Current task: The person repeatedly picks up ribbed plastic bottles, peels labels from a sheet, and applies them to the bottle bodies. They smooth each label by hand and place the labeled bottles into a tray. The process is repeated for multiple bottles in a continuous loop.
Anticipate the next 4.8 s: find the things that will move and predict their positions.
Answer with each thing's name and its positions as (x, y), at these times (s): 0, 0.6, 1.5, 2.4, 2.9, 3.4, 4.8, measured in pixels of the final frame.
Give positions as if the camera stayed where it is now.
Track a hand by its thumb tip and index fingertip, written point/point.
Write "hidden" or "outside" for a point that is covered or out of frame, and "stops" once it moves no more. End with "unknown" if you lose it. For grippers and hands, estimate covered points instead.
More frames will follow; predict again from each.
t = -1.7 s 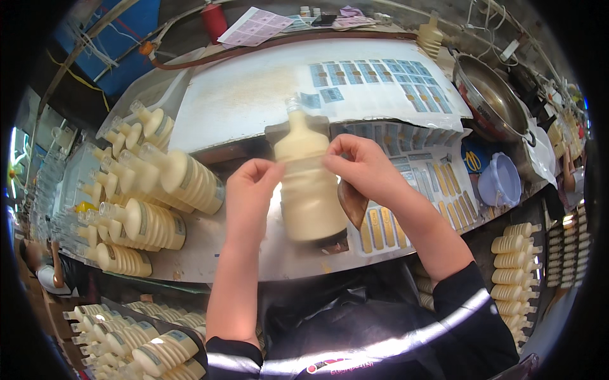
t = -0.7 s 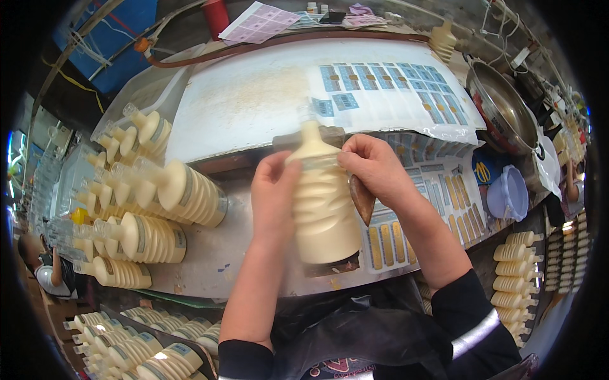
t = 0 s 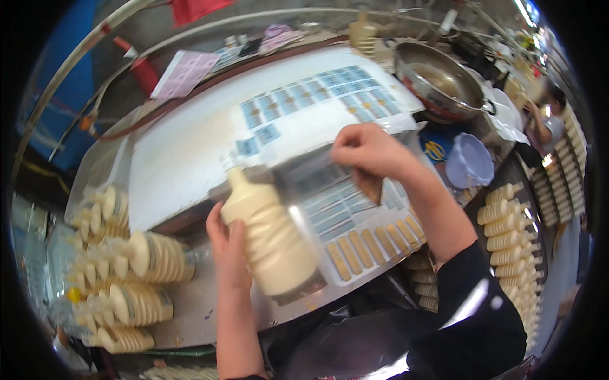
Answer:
narrow blue label strip: hidden hidden (249, 207) (255, 204) (254, 205) (253, 206) (263, 216)
flat brown scraper: (368, 185) (345, 198) (305, 218) (309, 221) (313, 219) (306, 226) (332, 242)
left hand: (233, 218)/(225, 203) (238, 227)/(236, 209) (222, 218)/(228, 204) (230, 209)/(229, 203) (226, 211)/(227, 204) (229, 211)/(228, 204) (271, 240)/(236, 215)
right hand: (336, 151)/(341, 153) (454, 94)/(459, 96) (263, 190)/(271, 197) (273, 191)/(280, 197) (278, 182)/(276, 184) (269, 191)/(273, 188) (300, 211)/(279, 201)

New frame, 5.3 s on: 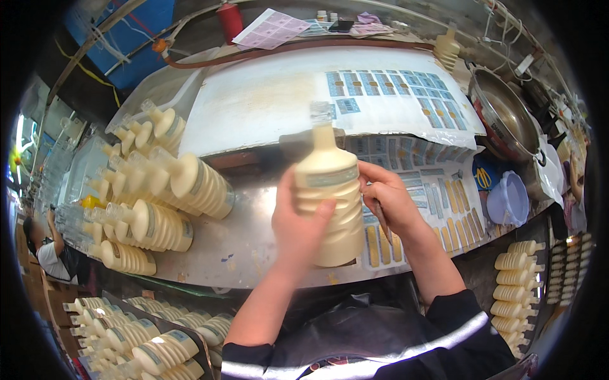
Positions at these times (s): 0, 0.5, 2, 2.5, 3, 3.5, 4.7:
narrow blue label strip: (329, 178) (315, 164) (312, 165) (314, 165) (318, 164) (320, 163) (314, 164)
flat brown scraper: (383, 221) (367, 203) (358, 203) (358, 202) (361, 199) (363, 199) (318, 138)
left hand: (329, 199)/(298, 168) (300, 175)/(288, 156) (276, 165)/(288, 155) (283, 164)/(291, 157) (290, 161)/(296, 158) (290, 160)/(298, 156) (292, 160)/(302, 157)
right hand: (366, 190)/(344, 169) (350, 166)/(339, 152) (342, 158)/(333, 151) (338, 156)/(334, 154) (339, 156)/(338, 154) (342, 153)/(338, 153) (323, 139)/(323, 118)

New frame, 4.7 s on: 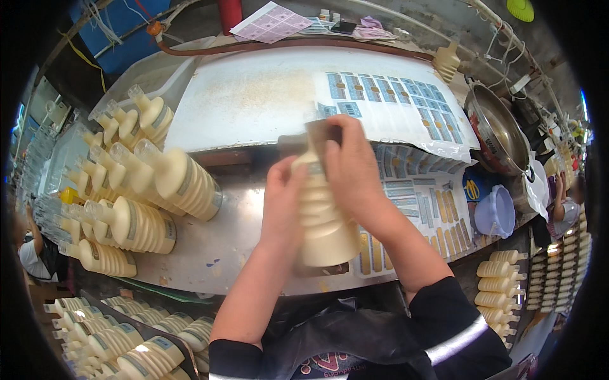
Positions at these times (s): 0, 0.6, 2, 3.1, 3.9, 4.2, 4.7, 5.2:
flat brown scraper: (321, 141) (322, 129) (364, 170) (346, 204) (344, 204) (348, 199) (346, 200) (365, 159)
left hand: (290, 162)/(299, 159) (284, 165)/(300, 157) (317, 183)/(285, 149) (310, 160)/(295, 151) (310, 161)/(296, 152) (308, 159)/(296, 151) (309, 161)/(295, 151) (317, 195)/(290, 163)
right hand: (327, 143)/(328, 121) (324, 142)/(326, 116) (362, 148)/(352, 146) (330, 160)/(330, 165) (329, 162)/(328, 163) (333, 157)/(331, 161) (330, 159)/(331, 162) (370, 159)/(367, 145)

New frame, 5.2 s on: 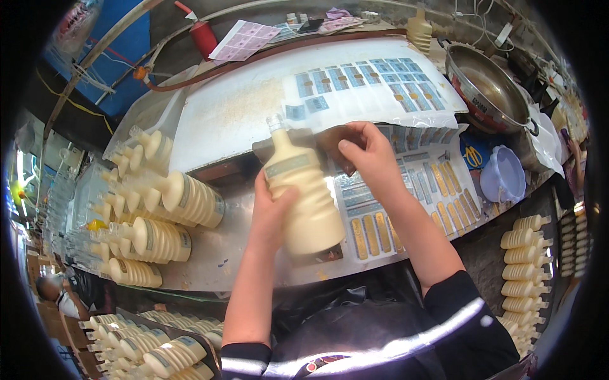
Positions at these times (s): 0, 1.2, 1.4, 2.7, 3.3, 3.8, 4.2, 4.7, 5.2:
flat brown scraper: (336, 147) (333, 207) (329, 204) (325, 201) (325, 206) (321, 198) (320, 196) (320, 202) (328, 199)
left hand: (296, 188)/(273, 164) (301, 191)/(268, 161) (294, 183)/(260, 160) (288, 160)/(278, 150) (288, 160)/(278, 150) (286, 160)/(277, 150) stops
right hand: (339, 146)/(337, 134) (321, 167)/(318, 159) (315, 164)/(313, 156) (312, 158)/(311, 156) (312, 164)/(311, 154) (311, 156)/(310, 153) (312, 153)/(313, 140) (303, 154)/(312, 149) (301, 159)/(308, 156)

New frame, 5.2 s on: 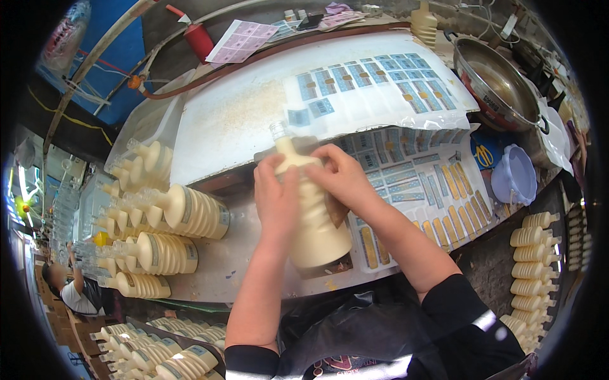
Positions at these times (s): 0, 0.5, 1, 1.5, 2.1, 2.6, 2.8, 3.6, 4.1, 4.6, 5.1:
flat brown scraper: (336, 209) (338, 209) (338, 206) (338, 206) (337, 205) (335, 204) (346, 167) (326, 165) (314, 182) (295, 156) (276, 131)
left hand: (287, 168)/(279, 159) (295, 169)/(277, 159) (289, 168)/(278, 160) (286, 168)/(279, 160) (290, 168)/(280, 159) (286, 169)/(279, 158) (276, 188)/(263, 167) (313, 213)/(272, 184) (320, 224)/(277, 196) (324, 219)/(294, 197) (331, 220)/(279, 197)
right hand: (306, 168)/(313, 163) (309, 166)/(312, 162) (311, 162)/(312, 160) (309, 163)/(313, 161) (309, 162)/(313, 164) (316, 156)/(315, 161) (345, 139)/(333, 146) (335, 162)/(337, 143) (321, 188)/(309, 182) (289, 215)/(281, 211) (286, 133)/(285, 105)

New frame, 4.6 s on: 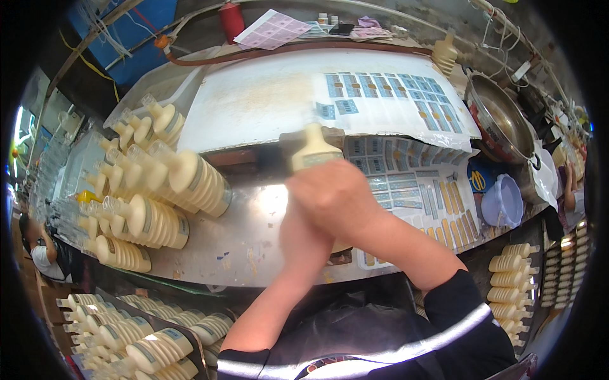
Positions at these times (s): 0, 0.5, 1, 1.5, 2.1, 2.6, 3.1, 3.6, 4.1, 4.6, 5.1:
narrow blue label strip: (320, 159) (313, 160) (315, 159) (312, 159) (317, 160) (313, 163) (312, 163) (309, 162) (304, 163) (316, 161) (312, 160)
flat brown scraper: (326, 141) (313, 114) (331, 128) (319, 125) (345, 134) (342, 133) (345, 131) (319, 128) (306, 124) (337, 134) (356, 141)
left hand: (337, 208)/(310, 183) (343, 210)/(295, 180) (343, 211)/(295, 181) (345, 210)/(296, 179) (339, 208)/(300, 159) (333, 210)/(282, 163) (331, 210)/(281, 169) (344, 206)/(292, 173) (344, 208)/(296, 172) (330, 208)/(294, 158) (324, 210)/(283, 174)
right hand: (309, 196)/(304, 190) (323, 118)/(327, 93) (335, 129)/(336, 108) (323, 126)/(322, 105) (347, 135)/(351, 115) (346, 136)/(350, 115) (347, 135)/(353, 114) (328, 130)/(328, 109) (313, 139)/(311, 116) (343, 138)/(346, 117) (360, 144)/(369, 123)

